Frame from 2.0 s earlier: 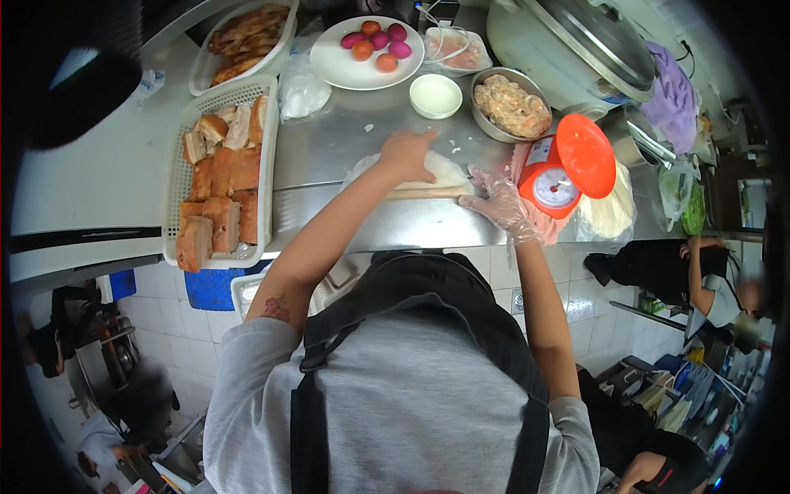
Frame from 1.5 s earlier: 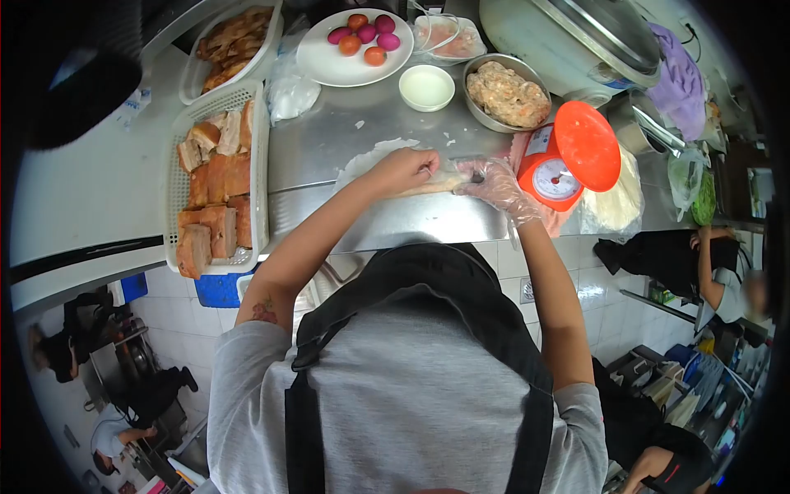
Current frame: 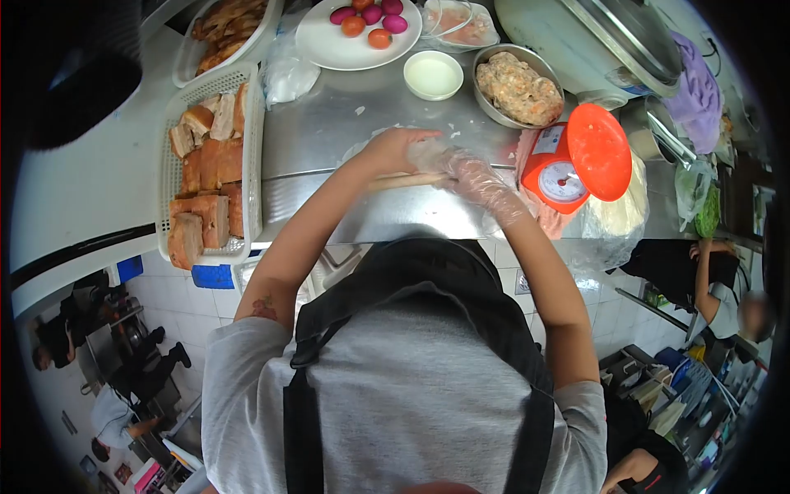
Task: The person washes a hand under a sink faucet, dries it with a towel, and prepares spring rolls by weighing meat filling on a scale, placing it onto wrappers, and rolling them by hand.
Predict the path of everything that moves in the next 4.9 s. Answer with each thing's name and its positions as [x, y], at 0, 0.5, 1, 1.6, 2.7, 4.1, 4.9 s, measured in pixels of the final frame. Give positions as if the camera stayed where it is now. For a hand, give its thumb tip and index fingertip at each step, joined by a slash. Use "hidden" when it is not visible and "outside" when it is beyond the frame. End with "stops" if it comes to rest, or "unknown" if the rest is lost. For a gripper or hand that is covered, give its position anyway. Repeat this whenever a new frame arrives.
spring roll in white wrapper: [412, 178] [414, 178] [390, 181] [407, 171] [398, 196] [390, 196] [397, 194]
left hand: [415, 173]/[442, 133] [410, 173]/[436, 131] [366, 176]/[377, 128] [368, 160]/[374, 139] [370, 209]/[373, 186] [379, 211]/[385, 196] [381, 200]/[384, 165]
right hand: [440, 185]/[435, 166] [467, 194]/[468, 173] [404, 200]/[400, 178] [378, 196]/[374, 176] [431, 225]/[430, 197] [392, 211]/[395, 197] [423, 218]/[423, 194]

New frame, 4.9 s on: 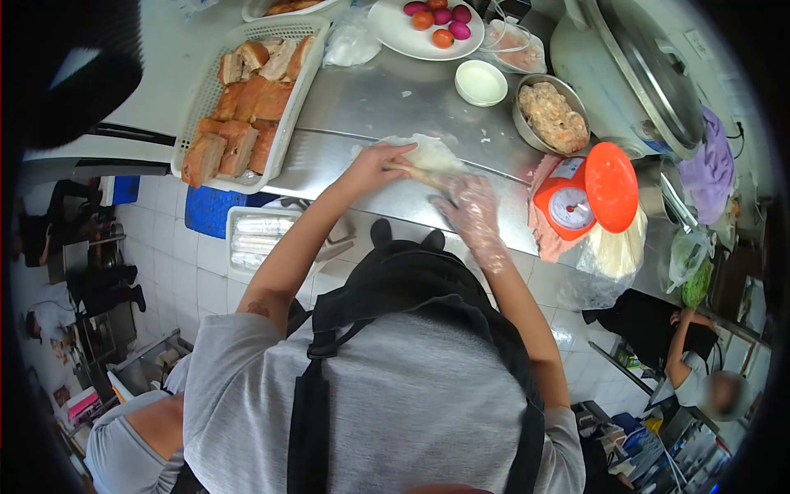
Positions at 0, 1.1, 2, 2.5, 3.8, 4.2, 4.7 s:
spring roll in white wrapper: [422, 173] [426, 167] [439, 176] [429, 169] [414, 168] stops
left hand: [405, 176]/[417, 145] [409, 165]/[419, 145] [408, 170]/[421, 156] [406, 171]/[421, 155] [393, 177]/[407, 162] stops
right hand: [441, 201]/[447, 179] [420, 171]/[419, 166] [462, 208]/[468, 197] [501, 163]/[518, 144] [413, 179]/[399, 144] [427, 186]/[409, 145] [427, 168]/[424, 141]

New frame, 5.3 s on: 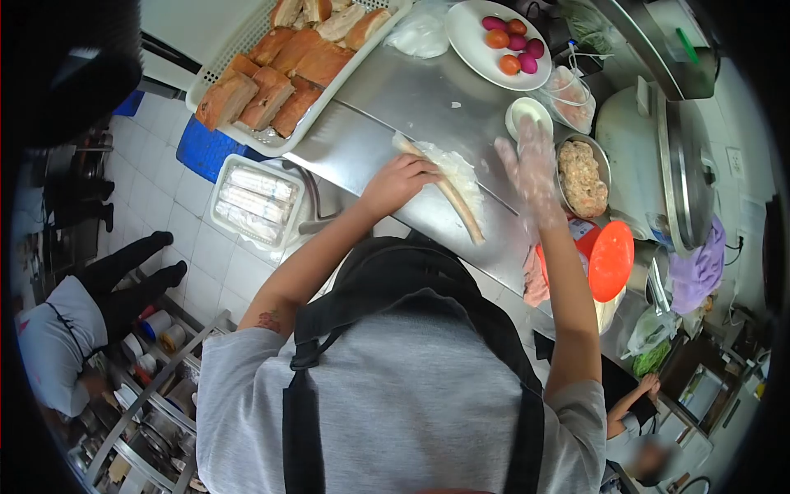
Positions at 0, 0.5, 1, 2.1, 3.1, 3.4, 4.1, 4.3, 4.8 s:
right hand: [497, 147]/[520, 123] [505, 134]/[534, 116] [461, 229]/[466, 184] [481, 246]/[476, 199] [443, 203]/[450, 151] [437, 200]/[432, 152] [431, 192]/[428, 149] [458, 228]/[458, 185] [445, 217]/[473, 188]

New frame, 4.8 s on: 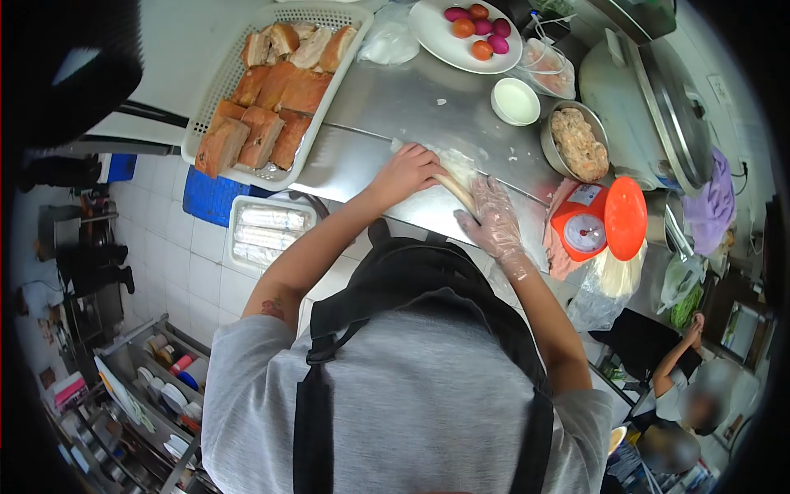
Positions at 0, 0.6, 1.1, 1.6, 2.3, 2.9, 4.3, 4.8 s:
spring roll in white wrapper: [451, 183] [457, 186] [454, 183] [453, 181] [465, 184] [458, 174] [471, 155] [473, 150]
left hand: [436, 184]/[446, 174] [444, 183]/[444, 176] [442, 181]/[448, 173] [446, 186]/[466, 164] [451, 179]/[465, 162] [446, 177]/[464, 155] [463, 157]/[475, 144] [460, 150]/[475, 133]
right hand: [456, 213]/[476, 178] [477, 219]/[487, 204] [454, 198]/[464, 180] [462, 188]/[465, 178] [484, 211]/[500, 195] [475, 183]/[475, 174] [487, 165]/[483, 153] [477, 184]/[472, 158]

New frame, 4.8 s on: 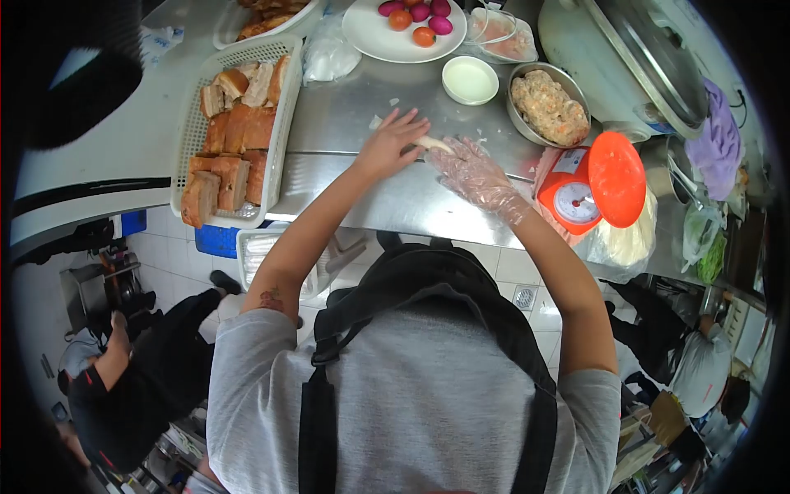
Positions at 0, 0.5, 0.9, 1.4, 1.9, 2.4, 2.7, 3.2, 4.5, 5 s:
spring roll in white wrapper: [432, 143] [437, 147] [441, 144] [441, 124] [435, 131] [429, 128] [419, 143] [416, 145] [430, 153] [413, 179]
left hand: [419, 146]/[429, 125] [417, 156]/[426, 131] [480, 171]/[496, 152] [479, 110]/[458, 133] [469, 124]/[462, 128] [459, 130]/[446, 135] [453, 134]/[438, 147] [450, 146]/[446, 141] [463, 166]/[469, 142] [399, 80]/[387, 108]
right hand: [444, 177]/[434, 151] [470, 175]/[473, 154] [490, 165]/[499, 151] [438, 180]/[453, 129] [435, 175]/[448, 128] [466, 177]/[454, 131] [461, 188]/[434, 144] [449, 179]/[428, 150] [458, 189]/[441, 153] [407, 169]/[404, 88]

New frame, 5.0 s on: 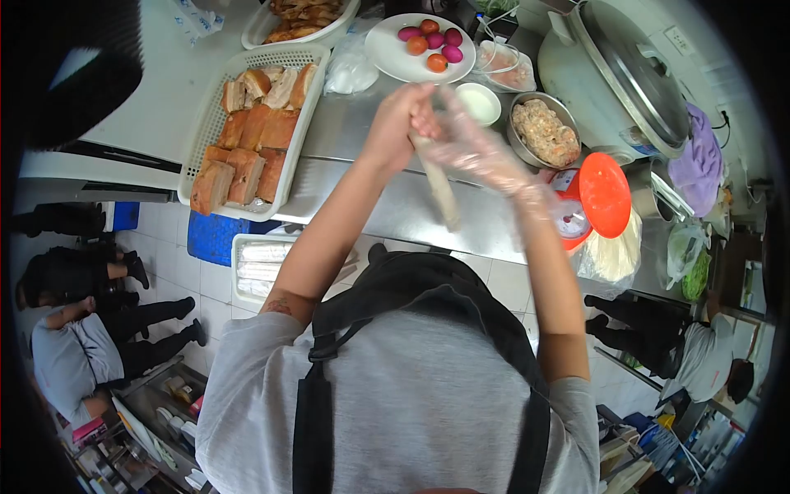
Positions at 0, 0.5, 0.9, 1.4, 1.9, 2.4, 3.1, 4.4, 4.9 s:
spring roll in white wrapper: [434, 175] [422, 175] [446, 166] [451, 167] [455, 179] [454, 146] [445, 149] [436, 150] [432, 150]
left hand: [430, 89]/[418, 111] [381, 141]/[377, 126] [471, 179]/[483, 138] [466, 174]/[466, 164] [476, 182]/[469, 176] [476, 147]/[458, 157] [468, 154]/[464, 160] [466, 153]/[455, 154] [457, 155]/[451, 155]
right hand: [435, 161]/[432, 97] [452, 206]/[450, 182] [461, 167]/[458, 159] [469, 165]/[471, 138] [463, 178]/[461, 141] [463, 191]/[468, 157] [469, 174]/[471, 143] [459, 163]/[454, 145] [472, 188]/[454, 148]

